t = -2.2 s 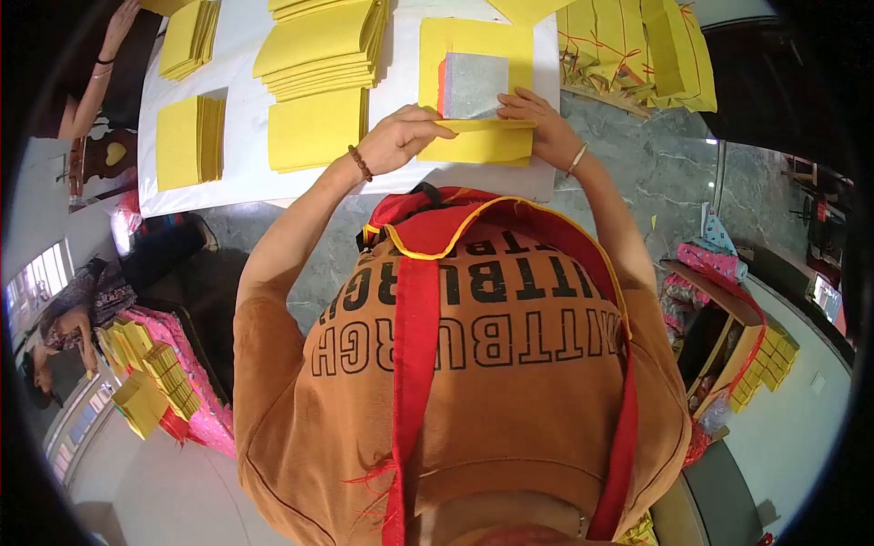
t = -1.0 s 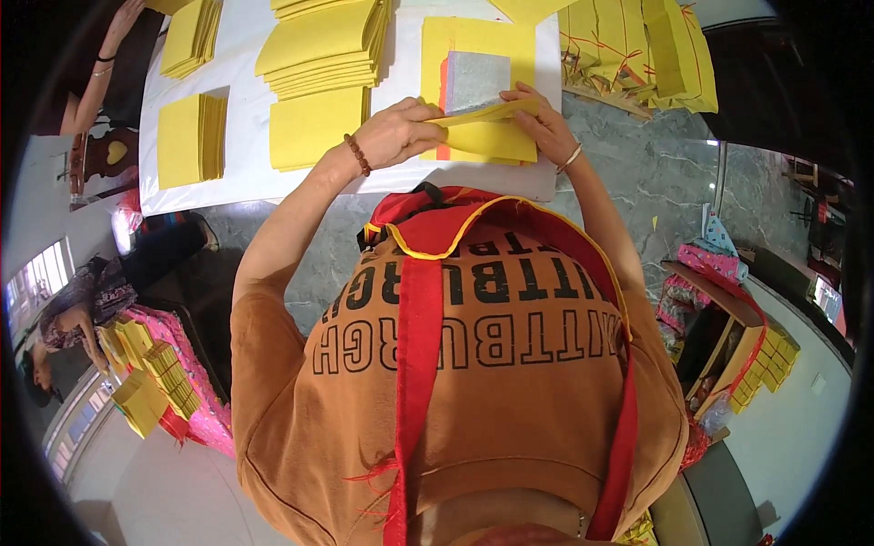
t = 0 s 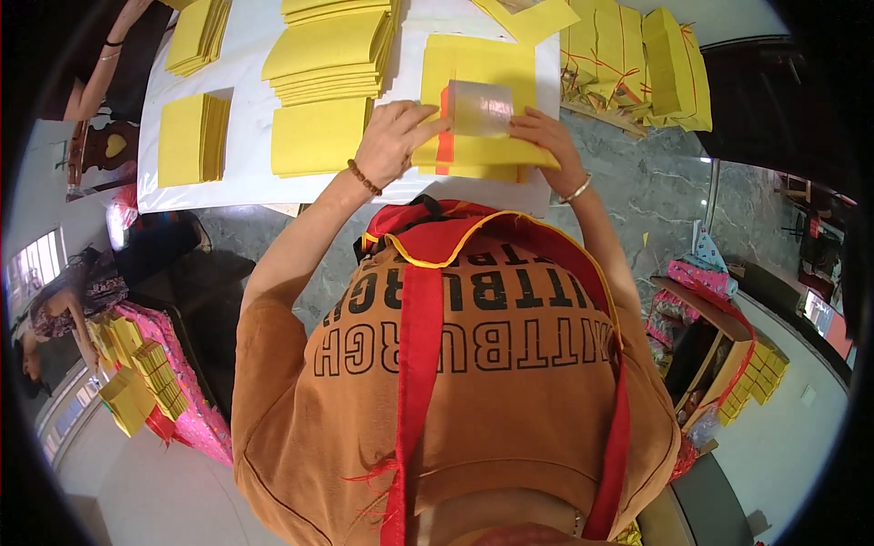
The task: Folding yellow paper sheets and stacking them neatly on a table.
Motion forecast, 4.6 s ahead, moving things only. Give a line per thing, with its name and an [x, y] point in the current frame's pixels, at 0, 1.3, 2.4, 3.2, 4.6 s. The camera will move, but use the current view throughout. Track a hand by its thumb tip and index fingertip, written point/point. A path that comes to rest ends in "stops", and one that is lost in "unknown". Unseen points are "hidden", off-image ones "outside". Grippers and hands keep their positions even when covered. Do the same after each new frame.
yellow paper sheet with silver foil: [481, 120] [475, 107] [470, 108] [469, 117] [326, 138]
left hand: [417, 149]/[447, 119] [427, 106]/[421, 104] [475, 130]/[474, 91] [473, 142]/[484, 113] [330, 178]/[334, 126]
right hand: [530, 147]/[511, 130] [511, 120]/[522, 108] [460, 136]/[470, 100] [518, 121]/[520, 94] [516, 126]/[519, 110]

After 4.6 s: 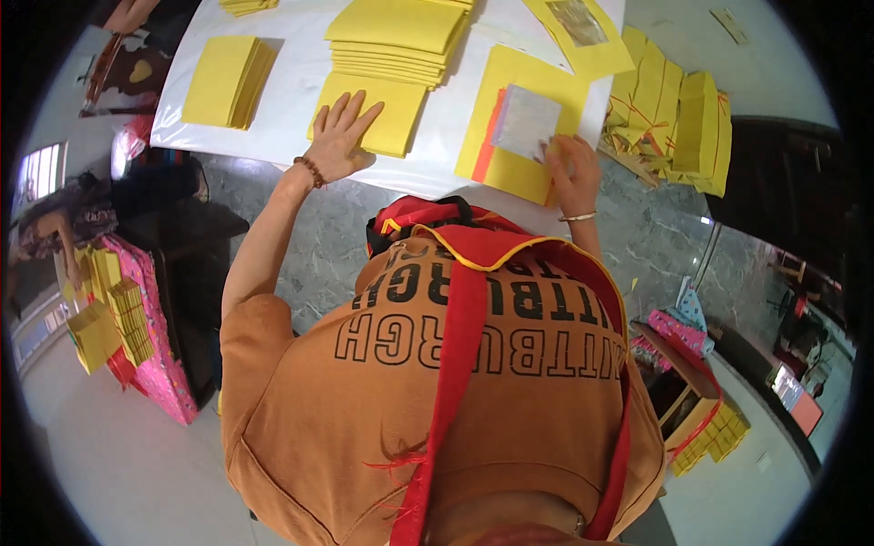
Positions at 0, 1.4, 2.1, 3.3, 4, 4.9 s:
yellow paper sheet with silver foil: [524, 124] [526, 118] [527, 116] [514, 139] [509, 131] [515, 131]
left hand: [359, 155]/[379, 105] [483, 140]/[477, 146] [484, 136]/[475, 145] [463, 159]/[469, 153] [467, 126]/[463, 133] [493, 141]/[492, 110]
right hand: [554, 152]/[561, 139] [567, 151]/[556, 142] [551, 182]/[555, 143] [540, 190]/[542, 178] [543, 151]/[554, 135] [541, 151]/[554, 139]

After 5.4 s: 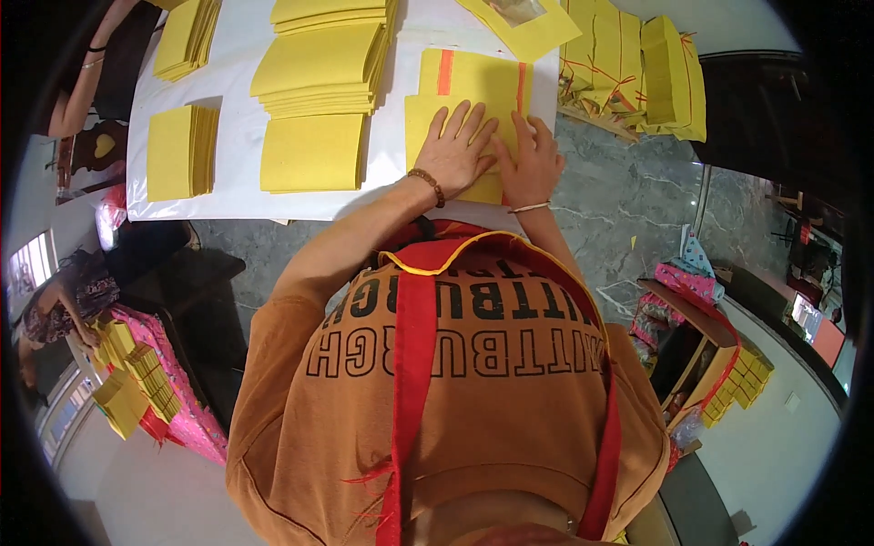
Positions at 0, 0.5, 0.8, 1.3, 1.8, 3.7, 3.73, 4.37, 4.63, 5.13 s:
yellow paper sheet with silver foil: [460, 134] [460, 132] [464, 131] [463, 128] [316, 150] stops
yellow paper sheet with orange stripes: [477, 75] [477, 75] [477, 75] [477, 75] [477, 75] [475, 118] [474, 119] [473, 116] [474, 111] [477, 124]
left hand: [490, 159]/[492, 122] [459, 137]/[453, 99] [475, 174]/[472, 122] [461, 158]/[473, 125] [306, 169]/[320, 140] [433, 167]/[428, 165] [433, 165]/[427, 164] [433, 146]/[433, 153] [409, 118]/[433, 105] [423, 150]/[439, 135]
right hand: [497, 143]/[513, 119] [446, 162]/[451, 119] [466, 164]/[463, 129] [534, 133]/[535, 109] [546, 134]/[534, 118] [511, 145]/[508, 137] [512, 144]/[508, 137] [506, 160]/[505, 140] [507, 152]/[508, 136] [523, 169]/[522, 154]

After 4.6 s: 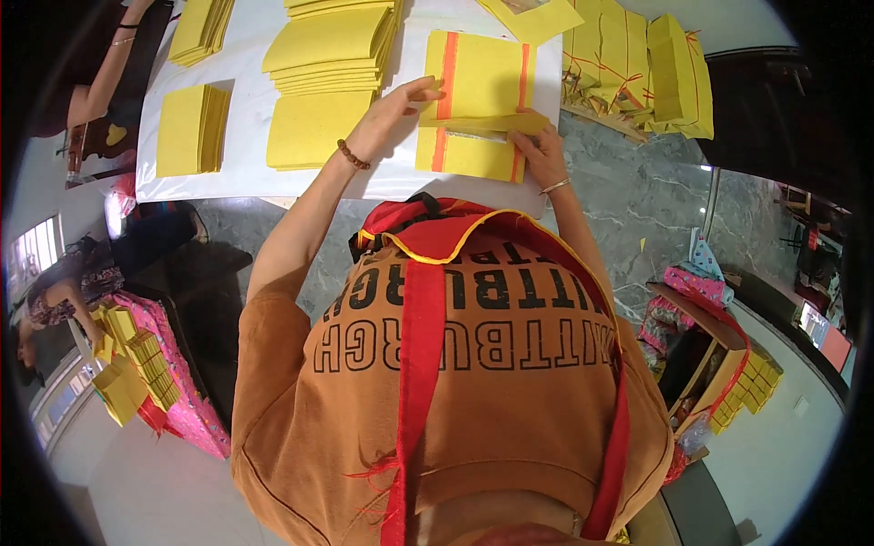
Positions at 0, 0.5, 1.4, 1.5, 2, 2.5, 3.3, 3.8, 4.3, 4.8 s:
yellow paper sheet with orange stripes: [479, 93] [482, 102] [466, 126] [467, 126] [468, 126] [467, 126] [467, 125] [466, 124] [336, 118] [329, 125]
left hand: [414, 93]/[439, 85] [428, 126]/[444, 113] [425, 137]/[418, 127] [426, 136]/[414, 117] [430, 136]/[412, 109] [495, 151]/[498, 112] [475, 165]/[470, 115] [473, 159]/[484, 123] [317, 143]/[335, 111] [316, 156]/[337, 120]
right hand: [513, 135]/[513, 120] [528, 148]/[526, 132] [507, 132]/[521, 114] [507, 131]/[519, 114] [508, 133]/[516, 120] [507, 134]/[514, 120] [449, 148]/[453, 113] [511, 135]/[516, 107] [569, 119]/[556, 105] [544, 119]/[535, 110]

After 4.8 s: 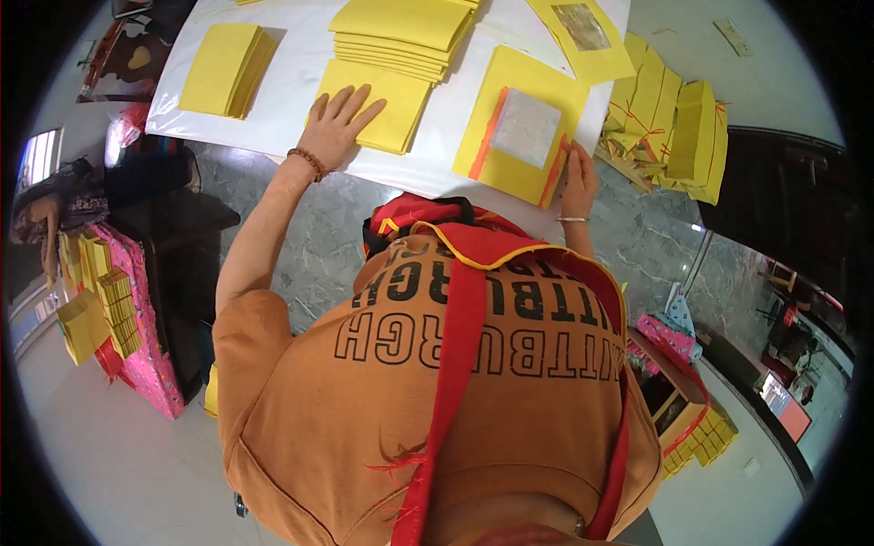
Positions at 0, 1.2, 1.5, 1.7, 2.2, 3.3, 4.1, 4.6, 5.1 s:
yellow paper sheet with silver foil: [524, 127] [520, 126] [520, 125] [519, 124] [521, 122] [522, 119] [524, 118] [516, 150] [517, 140]
left hand: [349, 132]/[383, 102] [473, 168]/[475, 160] [469, 156]/[468, 153] [467, 151]/[465, 149] [471, 140]/[465, 141] [457, 179]/[498, 158] [477, 151]/[484, 96] [468, 162]/[471, 152] [476, 130]/[462, 132]
right hand: [578, 155]/[570, 144] [532, 168]/[529, 157] [553, 160]/[533, 156] [561, 160]/[535, 156] [530, 176]/[536, 158] [537, 169]/[536, 156] [546, 162]/[548, 146] [550, 198]/[548, 185] [552, 157]/[555, 158]

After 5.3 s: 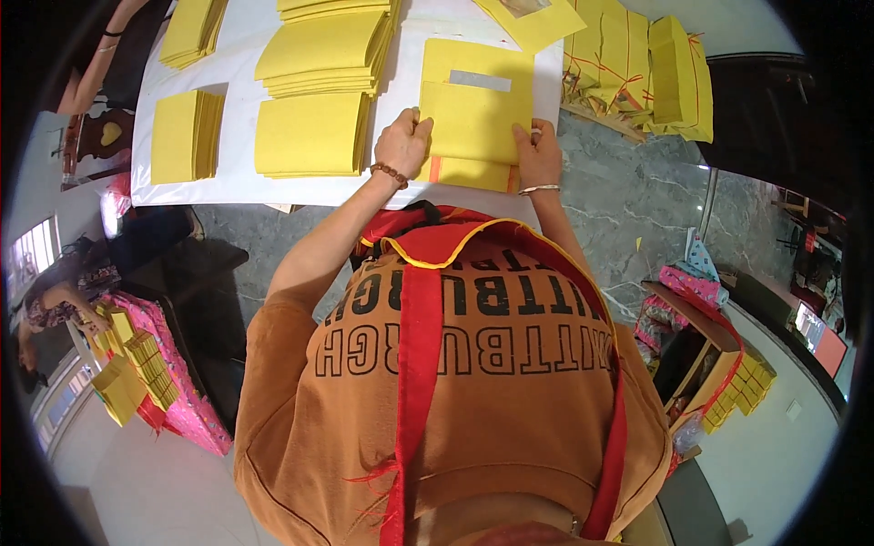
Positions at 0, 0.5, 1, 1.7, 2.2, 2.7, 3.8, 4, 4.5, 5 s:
yellow paper sheet with silver foil: [475, 124] [474, 123] [475, 123] [473, 125] [473, 126] [475, 124] [327, 129] [327, 131] [312, 134] [312, 134]
yellow paper sheet with silver foil: [478, 67] [478, 67] [478, 67] [478, 67] [478, 67] [478, 67] [478, 67] [478, 67] [473, 108] [476, 105]
left hand: [430, 121]/[418, 126] [429, 116]/[418, 119] [448, 129]/[436, 105] [483, 150]/[491, 119] [475, 151]/[479, 111] [478, 157]/[486, 118] [314, 163]/[329, 121] [313, 166]/[324, 117] [415, 174]/[433, 153] [429, 150]/[425, 146]
right hand: [516, 129]/[528, 125] [519, 127]/[535, 118] [518, 126]/[532, 119] [457, 158]/[471, 120] [456, 157]/[458, 120] [514, 148]/[522, 120] [546, 132]/[535, 124] [541, 132]/[535, 123] [502, 153]/[506, 139] [520, 135]/[507, 140]

